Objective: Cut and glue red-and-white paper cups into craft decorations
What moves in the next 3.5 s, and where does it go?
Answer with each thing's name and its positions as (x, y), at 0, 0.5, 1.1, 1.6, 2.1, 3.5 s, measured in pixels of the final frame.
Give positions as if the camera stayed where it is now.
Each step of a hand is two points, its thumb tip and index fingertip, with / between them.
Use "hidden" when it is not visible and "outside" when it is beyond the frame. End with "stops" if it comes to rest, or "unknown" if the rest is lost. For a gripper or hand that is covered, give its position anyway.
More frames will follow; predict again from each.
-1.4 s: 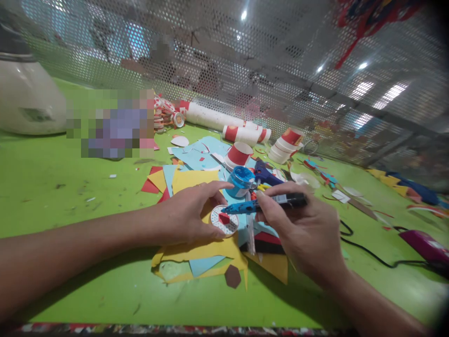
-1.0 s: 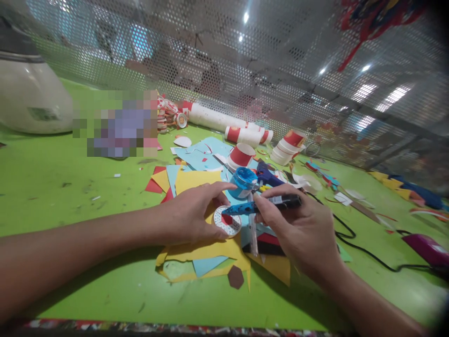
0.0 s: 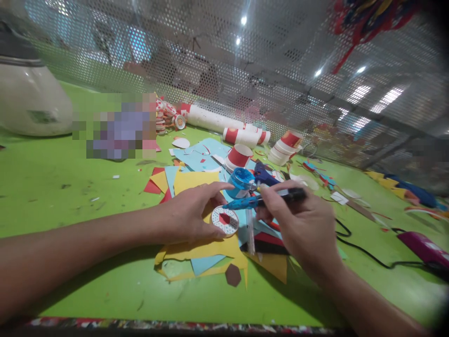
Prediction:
black marker with blue painted end: (264, 199) (260, 202) (257, 200) (278, 198) (317, 162) (263, 181)
right hand: (261, 188)/(264, 201) (257, 194)/(259, 202) (252, 192)/(258, 204) (272, 185)/(275, 200) (319, 155)/(321, 154) (265, 176)/(265, 170)

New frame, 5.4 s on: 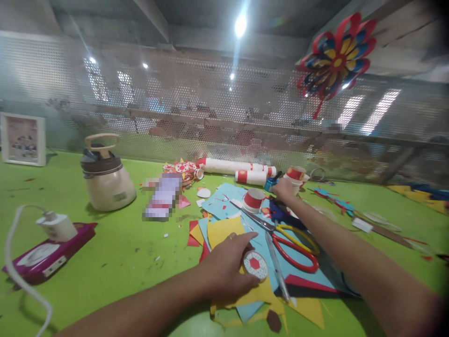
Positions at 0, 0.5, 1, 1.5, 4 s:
round white paper cup base with red hexagon: (255, 265) (256, 265) (256, 266) (256, 266) (259, 250)
left hand: (261, 283)/(257, 234) (256, 263)/(255, 224) (245, 227)/(244, 218) (249, 234)/(247, 223) (261, 265)/(262, 215)
right hand: (270, 181)/(274, 177) (293, 200)/(293, 196) (297, 225)/(294, 218) (293, 227)/(291, 220) (418, 316)/(400, 330)

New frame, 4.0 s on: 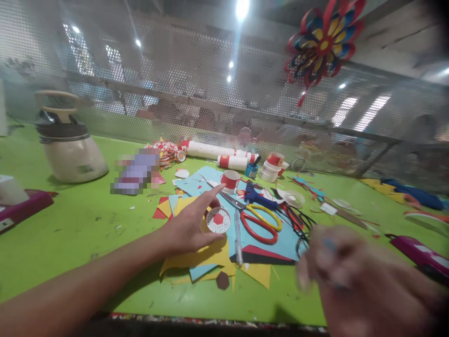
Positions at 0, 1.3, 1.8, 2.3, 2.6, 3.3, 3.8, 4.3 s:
round white paper cup base with red hexagon: (218, 220) (218, 203) (218, 206) (218, 202) (219, 201) (215, 208) (217, 207) (218, 205)
left hand: (219, 233)/(224, 187) (216, 215)/(218, 189) (217, 223)/(217, 193) (225, 213)/(225, 196) (222, 213)/(222, 191) (216, 219)/(217, 200) (217, 219)/(217, 194) (218, 218)/(219, 194)
right hand: (326, 258)/(311, 272) (227, 213)/(225, 211) (224, 223)/(221, 218) (241, 203)/(236, 205) (240, 201)/(235, 199) (230, 205)/(227, 209) (225, 208)/(226, 215) (223, 208)/(226, 217)

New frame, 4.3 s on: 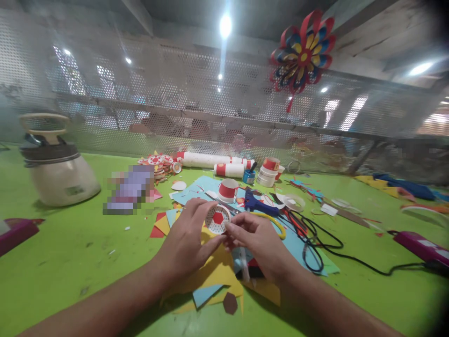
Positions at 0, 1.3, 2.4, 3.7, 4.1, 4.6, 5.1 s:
round white paper cup base with red hexagon: (218, 218) (211, 208) (203, 201) (205, 209) (206, 212) (206, 215) (207, 218)
scissors with red and yellow handles: (242, 213) (247, 219) (277, 248) (273, 257) (274, 258) (273, 258) (273, 262)
left hand: (220, 232)/(219, 206) (215, 224)/(216, 193) (208, 219)/(211, 187) (206, 230)/(215, 193) (208, 231)/(217, 196) (206, 236)/(219, 201) (207, 239)/(220, 204)
right hand: (224, 222)/(227, 230) (254, 230)/(249, 219) (298, 290)/(275, 253) (276, 275)/(275, 272) (276, 274)/(276, 275) (284, 273)/(272, 262) (277, 275)/(269, 265)

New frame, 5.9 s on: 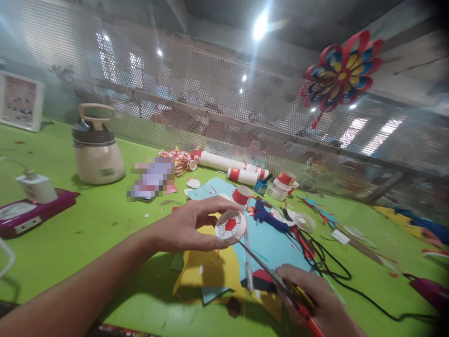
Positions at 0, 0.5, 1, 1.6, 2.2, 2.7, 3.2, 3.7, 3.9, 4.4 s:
scissors with red and yellow handles: (279, 281) (276, 279) (280, 282) (285, 285) (286, 287) stops
left hand: (229, 245)/(245, 216) (232, 241)/(242, 214) (228, 242)/(245, 211) (228, 249)/(248, 216) (226, 252)/(249, 217) (224, 254)/(250, 218) (223, 253)/(248, 219) (224, 255)/(249, 217) (225, 254)/(247, 217) (230, 248)/(246, 217)

